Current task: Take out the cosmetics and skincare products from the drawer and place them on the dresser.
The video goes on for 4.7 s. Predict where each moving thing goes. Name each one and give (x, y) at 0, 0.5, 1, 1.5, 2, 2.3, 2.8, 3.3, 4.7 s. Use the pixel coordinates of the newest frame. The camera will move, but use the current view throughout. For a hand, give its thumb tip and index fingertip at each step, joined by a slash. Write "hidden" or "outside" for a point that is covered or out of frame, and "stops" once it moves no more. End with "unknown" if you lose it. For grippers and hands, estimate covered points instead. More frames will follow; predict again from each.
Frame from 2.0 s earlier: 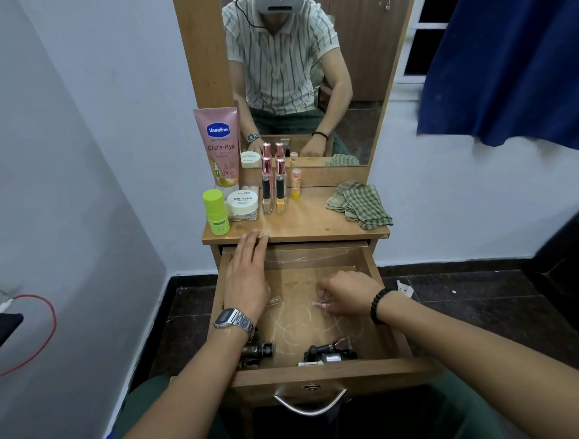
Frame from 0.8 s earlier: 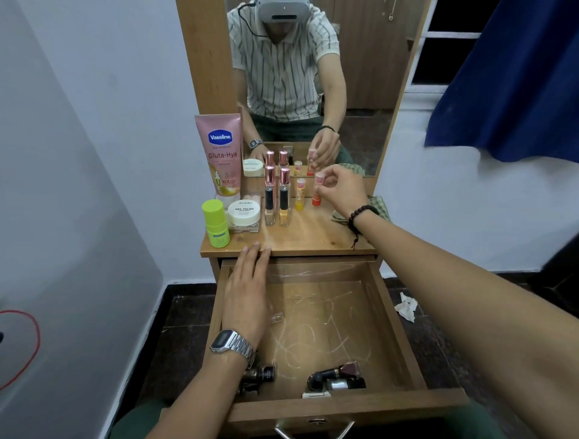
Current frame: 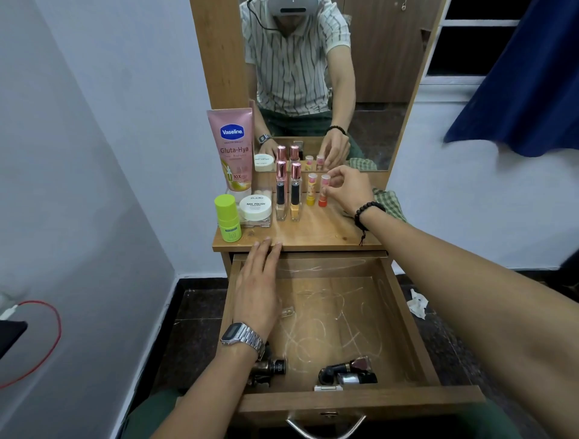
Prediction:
lip balm with blue base: hidden (269, 303) (269, 303) (270, 299) (340, 192) (344, 188) (338, 192) stops
small peach lipstick with black base: (287, 312) (287, 312) (287, 312) (287, 312) (287, 312) (287, 312) (287, 312) (287, 312) (323, 223)
left hand: (264, 290)/(277, 237) (253, 279)/(270, 272) (240, 296)/(256, 290) (234, 302)/(251, 295) (238, 302)/(253, 297) (239, 309)/(255, 302) (239, 303)/(256, 296) (260, 310)/(270, 302) (286, 292)/(287, 267)
right hand: (322, 190)/(328, 176) (331, 228)/(328, 215) (280, 313)/(281, 300) (280, 303)/(283, 296) (333, 200)/(336, 194) (341, 197)/(346, 193) (338, 198)/(342, 188) (315, 271)/(307, 264) (327, 216)/(327, 207)

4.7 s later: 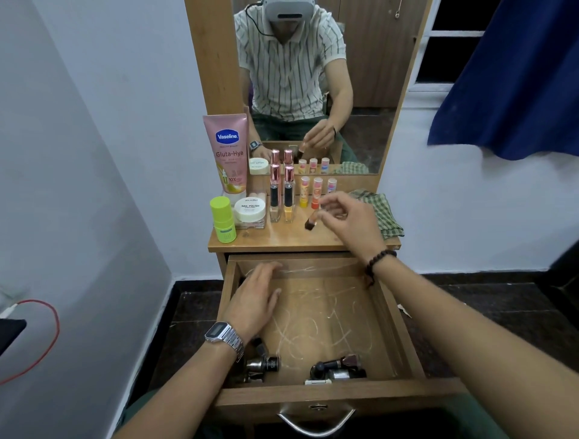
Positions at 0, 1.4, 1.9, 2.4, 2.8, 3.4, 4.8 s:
small peach lipstick with black base: (313, 219) (299, 202) stops
slim blue bottle with black top: (260, 347) (260, 347) (260, 347) (255, 320) (271, 295) (316, 198) (312, 201)
left hand: (280, 287)/(281, 264) (243, 278)/(259, 259) (238, 282)/(256, 263) (239, 282)/(257, 264) (235, 282)/(253, 265) (242, 281)/(260, 265) (255, 300)/(256, 286)
right hand: (318, 214)/(319, 205) (280, 302)/(279, 299) (270, 332)/(277, 327) (261, 324)/(269, 319) (274, 294)/(276, 290) (317, 197)/(320, 197) (314, 283)/(307, 278)

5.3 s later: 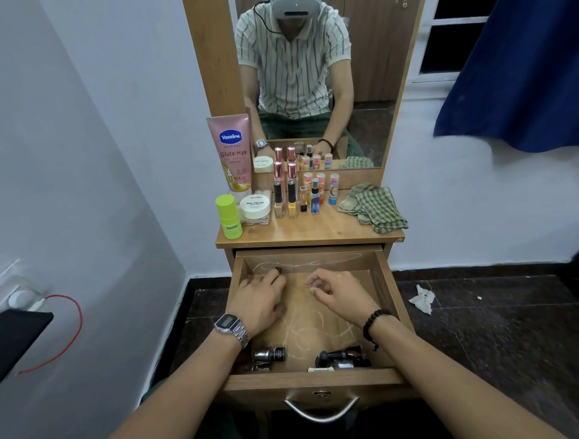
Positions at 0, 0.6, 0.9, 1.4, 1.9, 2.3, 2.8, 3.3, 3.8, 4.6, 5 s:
green nail polish with black cap: (278, 272) (304, 273) (327, 223) (332, 194) (329, 198) stops
maroon nail polish with black cap: (349, 352) (349, 352) (349, 352) (349, 352) (349, 352) (349, 352) (343, 334) (338, 325) (314, 307) (276, 230) (254, 212)
left hand: (285, 302)/(284, 283) (303, 292)/(305, 269) (296, 279)/(300, 258) (284, 277)/(296, 258) (280, 279)/(294, 259) (274, 282)/(291, 264) (279, 289)/(296, 275) (284, 292)/(297, 283) (312, 311)/(312, 289) (277, 234)/(275, 221) (260, 207)/(258, 198)
right hand: (310, 289)/(306, 284) (302, 286)/(305, 281) (324, 234)/(324, 220) (332, 201)/(337, 187) (332, 208)/(333, 193) (334, 222)/(330, 216) (336, 330)/(332, 323) (337, 328)/(326, 321) (321, 309)/(316, 298) (351, 272)/(357, 235) (352, 273)/(355, 237)

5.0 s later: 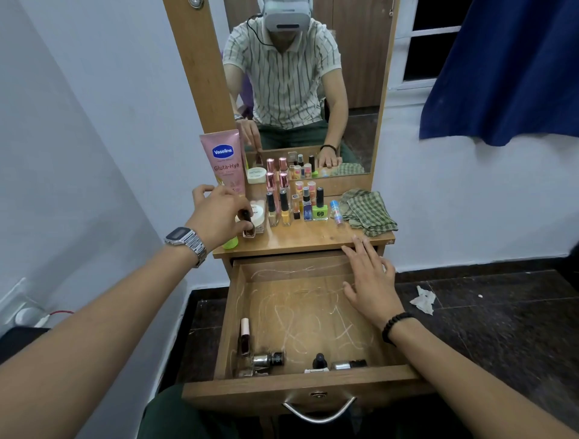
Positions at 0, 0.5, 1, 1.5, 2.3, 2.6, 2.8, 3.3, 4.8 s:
maroon nail polish with black cap: (247, 224) (253, 235) (246, 233) stops
dark nail polish with white cap: (244, 338) (244, 338) (244, 338) (263, 322) (292, 298) (293, 247) (277, 226) (260, 228) (258, 231)
patterned nail polish with gold cap: (268, 359) (268, 359) (268, 359) (268, 359) (268, 359) (268, 359) (268, 359) (268, 359) (272, 292)
left hand: (252, 220)/(251, 211) (255, 227)/(251, 219) (277, 265)/(277, 258) (247, 354)/(250, 321) (302, 316)/(295, 264) (273, 301)/(265, 259) (275, 303)/(274, 273) (264, 300)/(262, 276) (278, 299)/(275, 276)
right hand: (345, 279)/(346, 244) (347, 279)/(348, 246) (346, 283)/(344, 251) (342, 287)/(343, 253) (294, 300)/(289, 298) (290, 257)/(292, 247) (275, 233)/(278, 224) (260, 240)/(266, 223) (287, 304)/(284, 287)

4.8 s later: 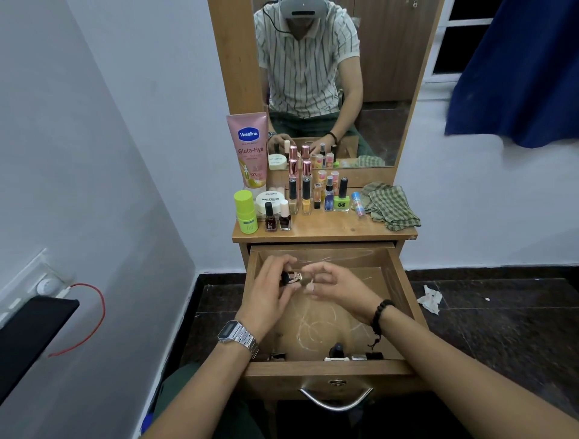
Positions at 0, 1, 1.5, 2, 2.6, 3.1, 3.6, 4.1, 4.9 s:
patterned nail polish with gold cap: (291, 278) (301, 209) (294, 210) stops
black-capped nail polish with white label: (337, 351) (337, 351) (337, 351) (337, 351) (324, 289) (321, 205) (314, 211) stops
dark nail polish with silver cap: (366, 357) (366, 357) (366, 357) (366, 357) (366, 357) (366, 357) (366, 357) (358, 341) (341, 278)
left hand: (297, 285)/(296, 262) (286, 273)/(283, 248) (275, 273)/(277, 251) (278, 280)/(285, 262) (270, 292)/(263, 258) (272, 289)/(264, 257) (267, 287)/(259, 260) (271, 293)/(264, 264) (270, 291)/(264, 261)
right hand: (306, 290)/(303, 273) (299, 207)/(300, 194) (297, 207)/(293, 188) (345, 330)/(320, 328) (320, 299)/(315, 288) (318, 212)/(320, 206) (324, 225)/(323, 219) (352, 317)/(350, 319) (338, 290)/(337, 281)

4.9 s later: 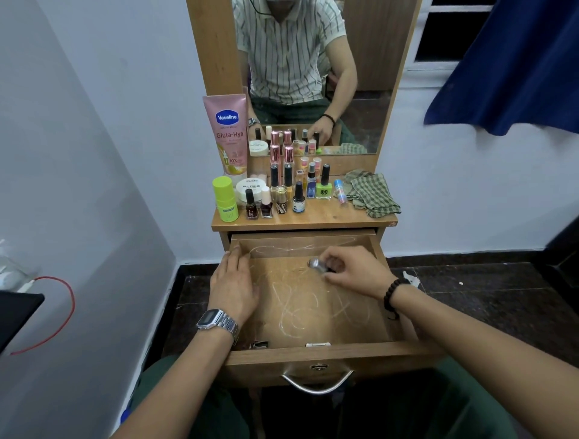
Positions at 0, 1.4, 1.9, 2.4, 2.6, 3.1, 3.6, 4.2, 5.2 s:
dark nail polish with silver cap: (325, 265) (315, 197) stops
patterned nail polish with clear rose cap: (258, 345) (258, 345) (258, 345) (259, 329) (278, 304) (288, 274) (333, 201) stops
left hand: (254, 280)/(247, 250) (255, 278)/(248, 250) (249, 336)/(260, 324) (257, 322)/(261, 310) (279, 311)/(280, 295) (293, 281)/(287, 267) (278, 278)/(275, 267) (275, 278)/(274, 268) (269, 277)/(271, 270)
right hand: (322, 277)/(321, 268) (317, 201)/(325, 188) (294, 297)/(291, 289) (304, 322)/(298, 316) (306, 336)/(301, 335) (299, 287)/(298, 277) (332, 196)/(336, 187) (329, 193)/(331, 182) (383, 201)/(387, 194)

